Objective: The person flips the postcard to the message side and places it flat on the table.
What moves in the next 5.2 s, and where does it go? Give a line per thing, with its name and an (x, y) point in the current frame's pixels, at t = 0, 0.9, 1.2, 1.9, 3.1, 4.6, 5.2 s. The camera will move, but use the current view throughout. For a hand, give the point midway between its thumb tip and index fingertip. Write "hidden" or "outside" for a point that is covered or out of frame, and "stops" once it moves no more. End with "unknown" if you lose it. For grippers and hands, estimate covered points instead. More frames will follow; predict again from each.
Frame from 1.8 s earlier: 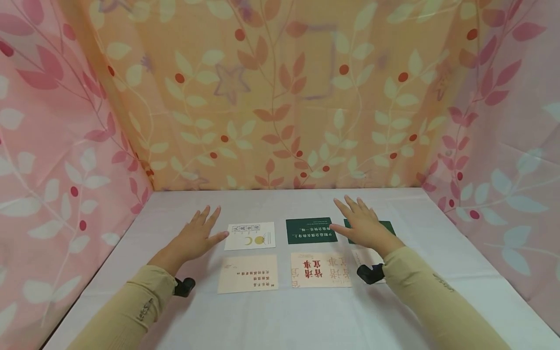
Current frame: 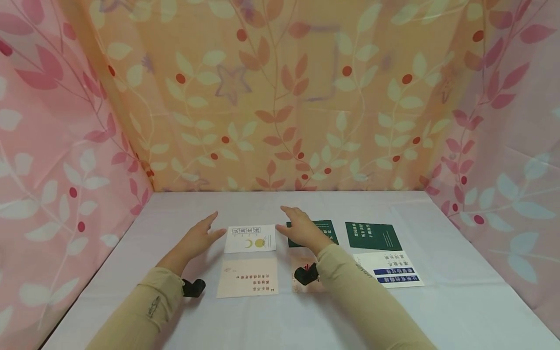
left hand: (220, 220) (218, 225) (219, 228) (221, 231) (220, 230) (223, 234) (226, 233)
right hand: (277, 218) (271, 226) (271, 229) (272, 230) (271, 232) (274, 233) (278, 233)

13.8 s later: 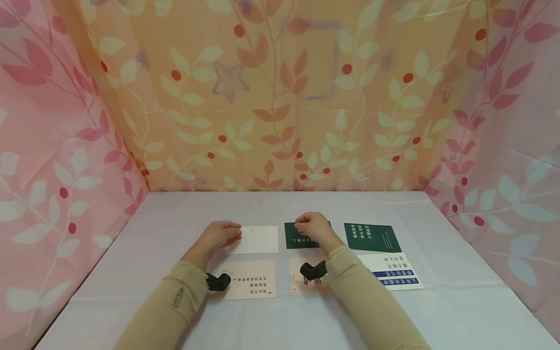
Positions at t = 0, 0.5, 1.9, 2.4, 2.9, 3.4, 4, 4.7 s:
left hand: (238, 230) (255, 226) (280, 229) stops
right hand: (294, 224) (310, 221) (331, 226) stops

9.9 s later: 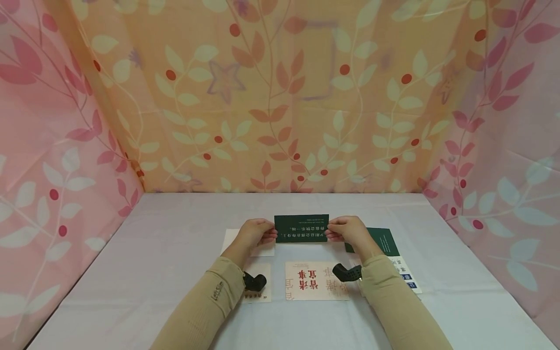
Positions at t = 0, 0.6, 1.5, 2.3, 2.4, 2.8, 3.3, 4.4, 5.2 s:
dark green postcard with white back: (302, 228) (300, 229) (300, 230) (301, 230) (301, 230) (302, 232) (304, 236) (303, 240) (303, 241)
left hand: (273, 227) (273, 228) (273, 229) (273, 233) (273, 233) (273, 234) (274, 236) stops
right hand: (327, 227) (325, 230) (324, 230) (325, 228) (326, 230) (327, 232) (328, 237) stops

